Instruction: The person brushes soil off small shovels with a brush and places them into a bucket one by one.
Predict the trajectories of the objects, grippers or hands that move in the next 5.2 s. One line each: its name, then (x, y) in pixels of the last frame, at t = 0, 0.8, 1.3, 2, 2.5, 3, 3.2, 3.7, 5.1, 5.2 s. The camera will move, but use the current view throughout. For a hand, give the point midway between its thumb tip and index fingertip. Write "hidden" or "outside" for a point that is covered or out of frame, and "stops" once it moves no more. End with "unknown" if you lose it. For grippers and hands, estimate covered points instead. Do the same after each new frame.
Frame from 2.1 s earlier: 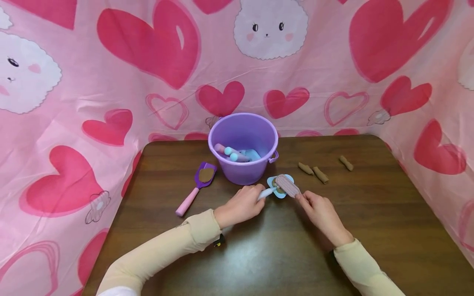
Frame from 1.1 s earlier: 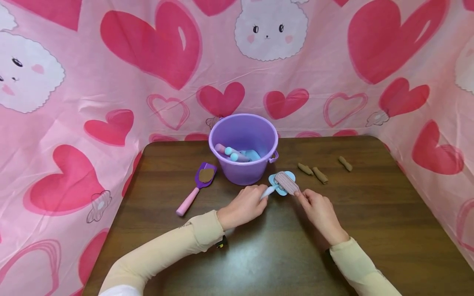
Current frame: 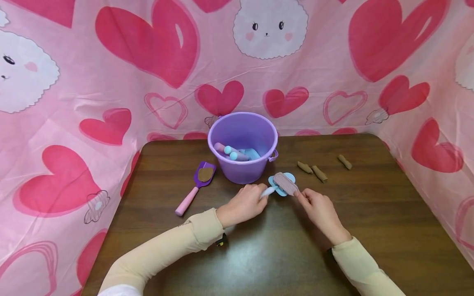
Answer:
pink cleaning brush: (290, 187) (288, 188) (293, 185) (290, 182) (291, 183) (302, 181) (307, 175) (288, 188) (307, 181) (307, 180)
brown clay soil piece: (281, 187) (288, 180) (284, 185) hidden hidden (292, 183) (294, 179) hidden hidden hidden
right hand: (300, 200) (299, 200) (302, 198) (300, 195) (300, 195) (311, 193) (313, 188) (299, 200) (317, 195) (317, 195)

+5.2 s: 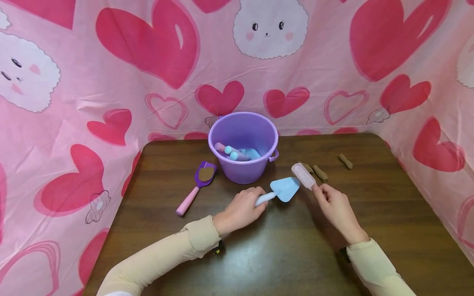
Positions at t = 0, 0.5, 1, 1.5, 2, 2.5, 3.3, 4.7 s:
pink cleaning brush: (307, 180) (300, 183) (299, 182) (299, 180) (302, 180) (295, 188) (297, 186) (319, 185)
light blue shovel: (271, 196) (273, 196) (271, 193) (271, 191) (272, 192) (271, 191) (273, 194) (243, 140)
left hand: (267, 202) (269, 201) (268, 200) (265, 200) (265, 200) (265, 199) (267, 202) (230, 146)
right hand: (318, 194) (312, 197) (308, 197) (309, 195) (312, 194) (307, 201) (309, 200) (331, 202)

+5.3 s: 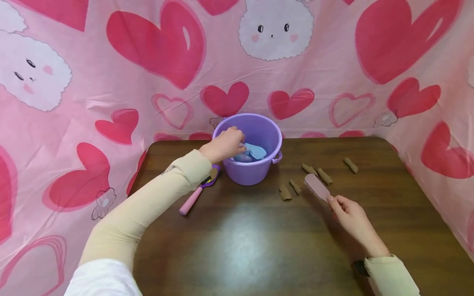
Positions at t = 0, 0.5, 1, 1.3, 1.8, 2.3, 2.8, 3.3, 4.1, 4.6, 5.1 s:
pink cleaning brush: (321, 191) (322, 192) (320, 192) (320, 192) (318, 193) (316, 193) (314, 195) (312, 195) (299, 194) (286, 198) (289, 191)
purple shovel with pink handle: (200, 189) (200, 189) (200, 189) (200, 189) (201, 188) (201, 187) (202, 192) (215, 206) (256, 203) (270, 195) (270, 192)
brown clay soil patch: (213, 173) (213, 173) (213, 173) (213, 173) (213, 173) (211, 175) (213, 182) (228, 197) (270, 196) (284, 187) (278, 189)
left hand: (240, 150) (245, 151) (242, 142) (221, 158) (195, 196) (192, 196) (194, 200) (207, 212) (244, 212) (261, 202) (263, 200)
right hand: (334, 207) (334, 208) (333, 208) (333, 208) (330, 208) (328, 208) (326, 210) (325, 210) (312, 209) (298, 210) (299, 204)

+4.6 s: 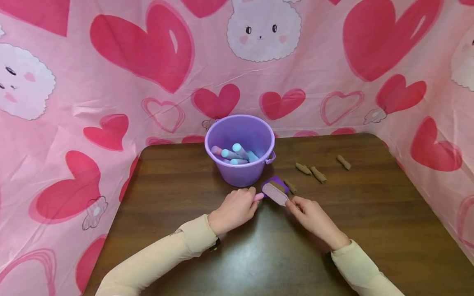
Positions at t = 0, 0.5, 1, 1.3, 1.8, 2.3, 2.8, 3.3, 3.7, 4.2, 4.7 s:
pink cleaning brush: (280, 197) (283, 191) (279, 195) (284, 191) (282, 194) (287, 190) (290, 188) (287, 190) (293, 187) (291, 186) (300, 180)
brown clay soil patch: (277, 187) (272, 189) (279, 186) (273, 191) (274, 191) (274, 191) (277, 189) (278, 188) (279, 187) (282, 186) (291, 184)
right hand: (292, 209) (294, 203) (290, 206) (294, 202) (293, 205) (296, 203) (299, 201) (298, 203) (303, 200) (304, 199) (309, 194)

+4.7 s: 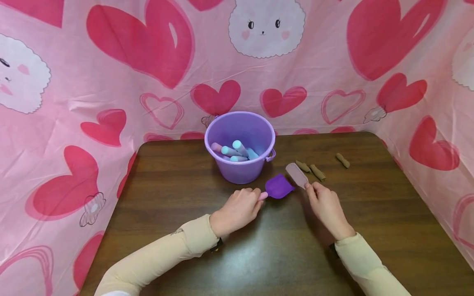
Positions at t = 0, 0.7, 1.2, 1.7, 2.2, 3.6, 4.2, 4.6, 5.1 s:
pink cleaning brush: (301, 178) (295, 183) (294, 185) (294, 185) (306, 176) (290, 185) (292, 183) (299, 180) (299, 182)
brown clay soil patch: (292, 182) (305, 180) stops

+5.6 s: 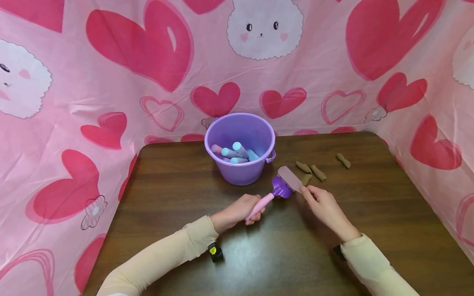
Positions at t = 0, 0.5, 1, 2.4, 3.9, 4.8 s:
pink cleaning brush: (294, 182) (295, 185) (295, 186) (316, 181) (317, 189) (310, 189)
purple shovel with pink handle: (270, 197) (269, 193) (269, 193) (247, 148) (251, 150) (257, 152)
left hand: (262, 207) (261, 204) (261, 204) (231, 161) (250, 143) (254, 155)
right hand: (306, 196) (303, 201) (303, 203) (325, 198) (328, 205) (322, 205)

